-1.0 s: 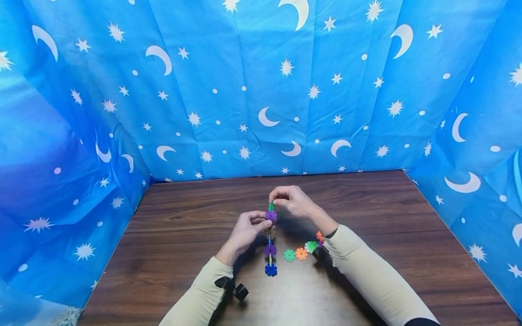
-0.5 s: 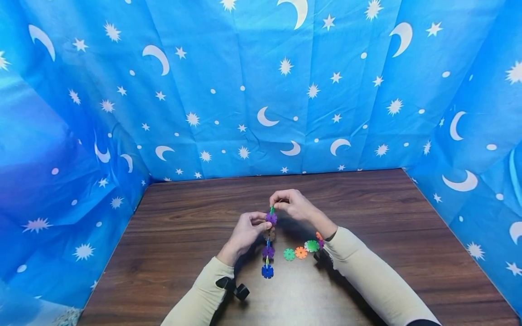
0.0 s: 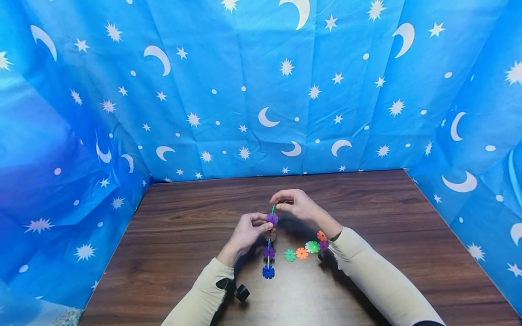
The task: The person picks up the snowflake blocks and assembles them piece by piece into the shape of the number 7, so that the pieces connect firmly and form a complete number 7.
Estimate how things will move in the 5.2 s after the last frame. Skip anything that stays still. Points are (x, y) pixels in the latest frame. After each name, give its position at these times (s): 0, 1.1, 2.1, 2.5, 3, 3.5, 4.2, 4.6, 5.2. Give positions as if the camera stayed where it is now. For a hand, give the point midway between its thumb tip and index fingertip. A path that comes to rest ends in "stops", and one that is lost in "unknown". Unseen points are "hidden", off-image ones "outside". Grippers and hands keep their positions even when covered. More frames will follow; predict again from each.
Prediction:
green snowflake block: (290, 255) (290, 255) (289, 255) (288, 252) (285, 220) (281, 206) (274, 197) (273, 198) (272, 201)
right hand: (277, 204) (288, 248) (292, 255) (292, 250) (288, 219) (282, 203) (276, 192) (275, 192) (273, 196)

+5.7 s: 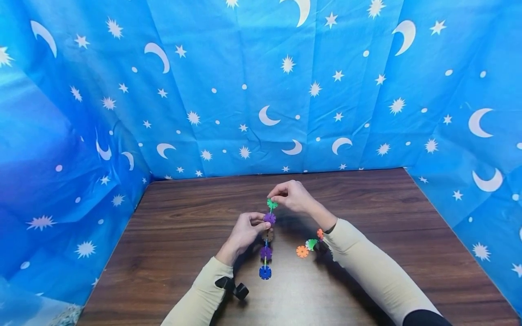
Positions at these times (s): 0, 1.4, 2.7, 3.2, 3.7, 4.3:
right hand: (273, 198) (297, 202) (313, 237) (314, 245) (314, 243) (312, 238)

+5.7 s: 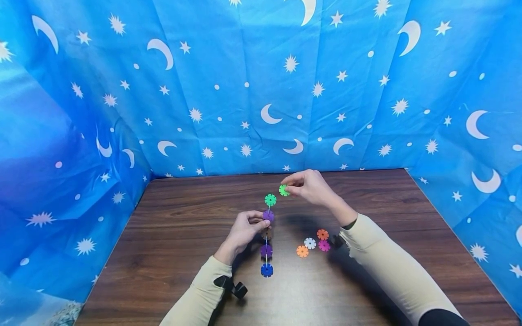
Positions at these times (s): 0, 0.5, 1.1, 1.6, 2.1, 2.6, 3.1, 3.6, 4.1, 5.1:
green snowflake block: (270, 200) (271, 199) (271, 200) (273, 201) (270, 202) (272, 202) (272, 202) (271, 201) (270, 204) (260, 211)
light green snowflake block: (284, 190) (275, 186) (272, 190) (274, 193) (272, 196) (273, 195) (275, 196) (273, 192) (273, 195) (260, 200)
left hand: (273, 220) (273, 220) (274, 221) (275, 221) (276, 222) (276, 222) (276, 223) (276, 221) (273, 215) (268, 207)
right hand: (287, 187) (278, 183) (277, 186) (277, 189) (276, 190) (276, 190) (278, 189) (288, 181) (301, 187) (311, 240)

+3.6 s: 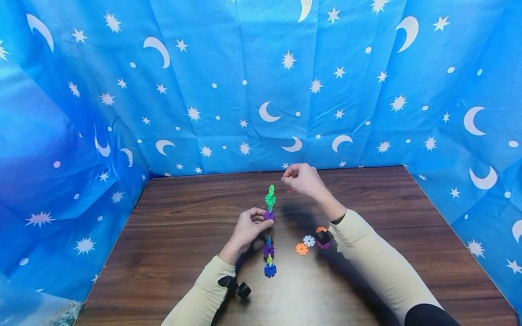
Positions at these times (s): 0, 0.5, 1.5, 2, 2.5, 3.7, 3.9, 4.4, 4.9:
green snowflake block: (270, 207) (268, 210) (264, 214) (262, 216) (266, 217) (270, 220) stops
green snowflake block: (270, 199) (269, 202) (259, 209) (261, 208) (266, 210) hidden hidden hidden hidden
light green snowflake block: (272, 190) (271, 193) (258, 198) (260, 199) (263, 200) (268, 202) stops
white snowflake block: (309, 241) (309, 241) (309, 241) (307, 239) (297, 220) (286, 201) (283, 200) (281, 201) (278, 201)
left hand: (275, 219) (272, 213) (267, 205) (260, 198) (265, 202) (272, 204) stops
right hand: (286, 179) (300, 185) (310, 238) (311, 236) (300, 219) (290, 199) (288, 199) (285, 200) (283, 201)

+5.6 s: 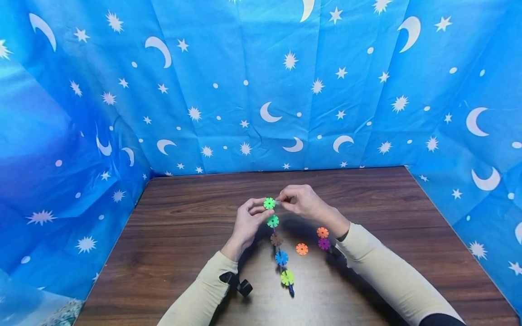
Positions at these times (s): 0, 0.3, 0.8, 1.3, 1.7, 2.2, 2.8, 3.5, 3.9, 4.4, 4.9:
right hand: (282, 203) (281, 202) (280, 202) (281, 202) (286, 203) (291, 214) (295, 229) (298, 241) (299, 246) (302, 247) (304, 248)

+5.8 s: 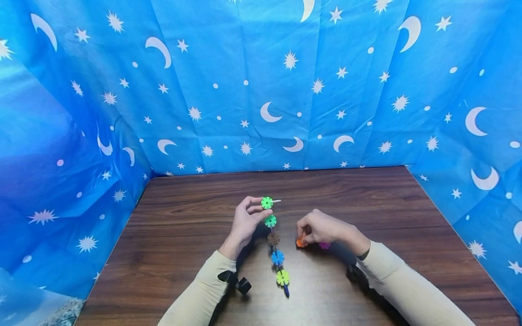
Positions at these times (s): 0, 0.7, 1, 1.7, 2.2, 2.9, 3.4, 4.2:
orange snowflake block: (301, 241) (293, 212) (292, 204) (287, 198) stops
right hand: (304, 241) (298, 211) (296, 202) (292, 196) stops

